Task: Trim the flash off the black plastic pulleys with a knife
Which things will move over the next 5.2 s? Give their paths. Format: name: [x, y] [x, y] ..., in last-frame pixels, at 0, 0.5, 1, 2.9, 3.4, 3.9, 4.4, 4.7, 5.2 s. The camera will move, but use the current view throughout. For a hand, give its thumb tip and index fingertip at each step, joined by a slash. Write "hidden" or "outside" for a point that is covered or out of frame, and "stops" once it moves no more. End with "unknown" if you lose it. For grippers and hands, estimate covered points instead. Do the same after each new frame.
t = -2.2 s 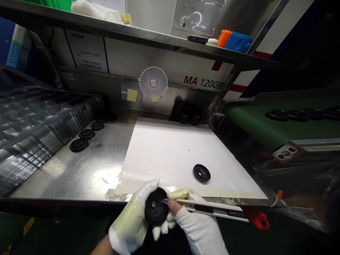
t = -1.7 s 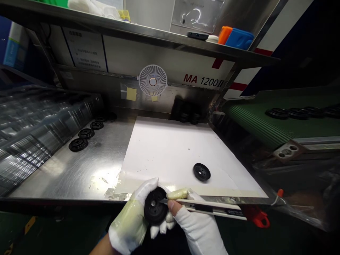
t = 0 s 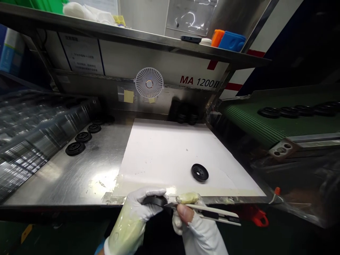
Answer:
utility knife: [205, 212] [206, 216] [207, 216] [195, 160] [176, 178] [161, 184] [155, 189] [161, 183] hidden
black plastic pulley: [155, 202] [157, 210] [158, 215] [66, 151] stops
black plastic pulley: [200, 172] [200, 172] [200, 172] [189, 175] [145, 182] [147, 185] [147, 178] [149, 181] [148, 178]
left hand: [166, 205]/[164, 192] [169, 210]/[172, 197] [170, 219]/[174, 207] [126, 163]/[125, 153] [147, 167]/[149, 162] [149, 168]/[150, 161] [146, 166]/[146, 154] [149, 163]/[152, 158] [148, 164]/[152, 155]
right hand: [178, 200]/[174, 209] [171, 206]/[172, 210] [182, 202]/[174, 207] [192, 169]/[189, 168] [178, 178]/[178, 191] [164, 186]/[162, 194] [158, 190]/[154, 197] [165, 184]/[162, 191] [160, 187]/[157, 191]

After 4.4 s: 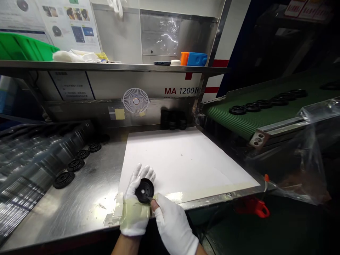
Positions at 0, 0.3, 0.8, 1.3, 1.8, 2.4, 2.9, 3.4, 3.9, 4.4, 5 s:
utility knife: [154, 200] [159, 193] hidden hidden hidden hidden hidden hidden hidden hidden hidden
black plastic pulley: [237, 110] [237, 110] [237, 110] [237, 110] [237, 110] [237, 110] [237, 110] [237, 110] [237, 110] [237, 110] [226, 114]
left hand: [142, 179]/[140, 167] [144, 175]/[146, 170] [143, 177]/[147, 168] [145, 173]/[146, 171] [144, 177]/[146, 169] [144, 176]/[147, 168] [145, 175]/[148, 168] [143, 173]/[143, 168] [144, 174]/[144, 168] [143, 172]/[144, 169] [140, 170]/[144, 162]
right hand: [156, 201]/[154, 209] [162, 194]/[161, 201] [158, 197]/[157, 202] [160, 201]/[158, 206] [159, 201]/[157, 206] [159, 200]/[157, 204] [158, 201]/[156, 207] [156, 202]/[154, 208] [158, 203]/[157, 208] [160, 203]/[158, 211] [221, 113]/[226, 111]

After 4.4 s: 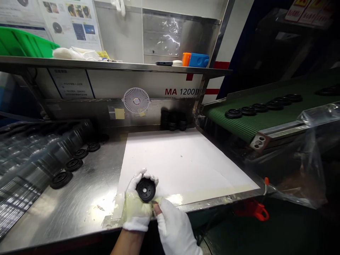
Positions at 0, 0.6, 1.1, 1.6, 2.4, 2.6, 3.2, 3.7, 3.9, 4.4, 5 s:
utility knife: hidden hidden hidden [186, 171] [219, 181] [199, 172] [159, 183] [169, 193] [162, 192] [157, 196] [158, 196]
black plastic pulley: [146, 189] [145, 187] [141, 189] [142, 199] hidden hidden [69, 178] stops
black plastic pulley: [234, 113] [223, 117] [218, 118] [186, 185] [190, 179] [191, 181] [150, 198] [139, 192] [139, 193] [144, 197] [145, 195]
left hand: [144, 174]/[144, 170] [141, 171]/[144, 163] [138, 172]/[142, 163] [137, 178]/[142, 168] unknown
right hand: [160, 206]/[159, 213] [223, 115]/[228, 112] [222, 116]/[223, 119] [176, 172]/[179, 177] [209, 185]/[209, 187] [194, 173]/[198, 178] [154, 184]/[157, 187] [165, 191]/[160, 190] [162, 192]/[159, 194] [160, 197]/[161, 205] [160, 200]/[159, 207]

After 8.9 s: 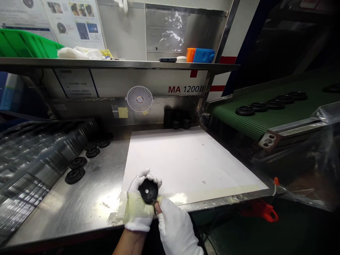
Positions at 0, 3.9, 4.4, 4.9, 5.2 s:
utility knife: hidden hidden hidden [213, 177] [186, 180]
black plastic pulley: [148, 191] [118, 203] [104, 209] [66, 185] [88, 161]
black plastic pulley: [245, 111] hidden hidden [205, 193] [179, 197]
left hand: [145, 177]/[147, 171] [118, 181]/[125, 170] [109, 182]/[117, 174] [86, 178]/[81, 166] [106, 161]/[102, 152]

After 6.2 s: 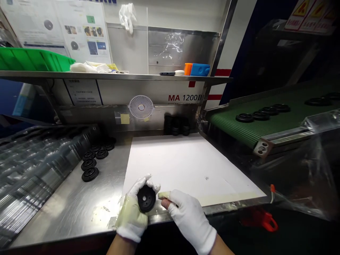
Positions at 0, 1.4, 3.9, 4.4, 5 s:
left hand: [146, 179]/[148, 176] [143, 182]/[146, 175] [147, 182]/[149, 171] [144, 180]/[143, 171] [145, 182]/[148, 172]
right hand: [163, 199]/[160, 201] [159, 204]/[159, 211] [158, 210]/[157, 212] [157, 208]/[156, 215] [161, 207]/[160, 213]

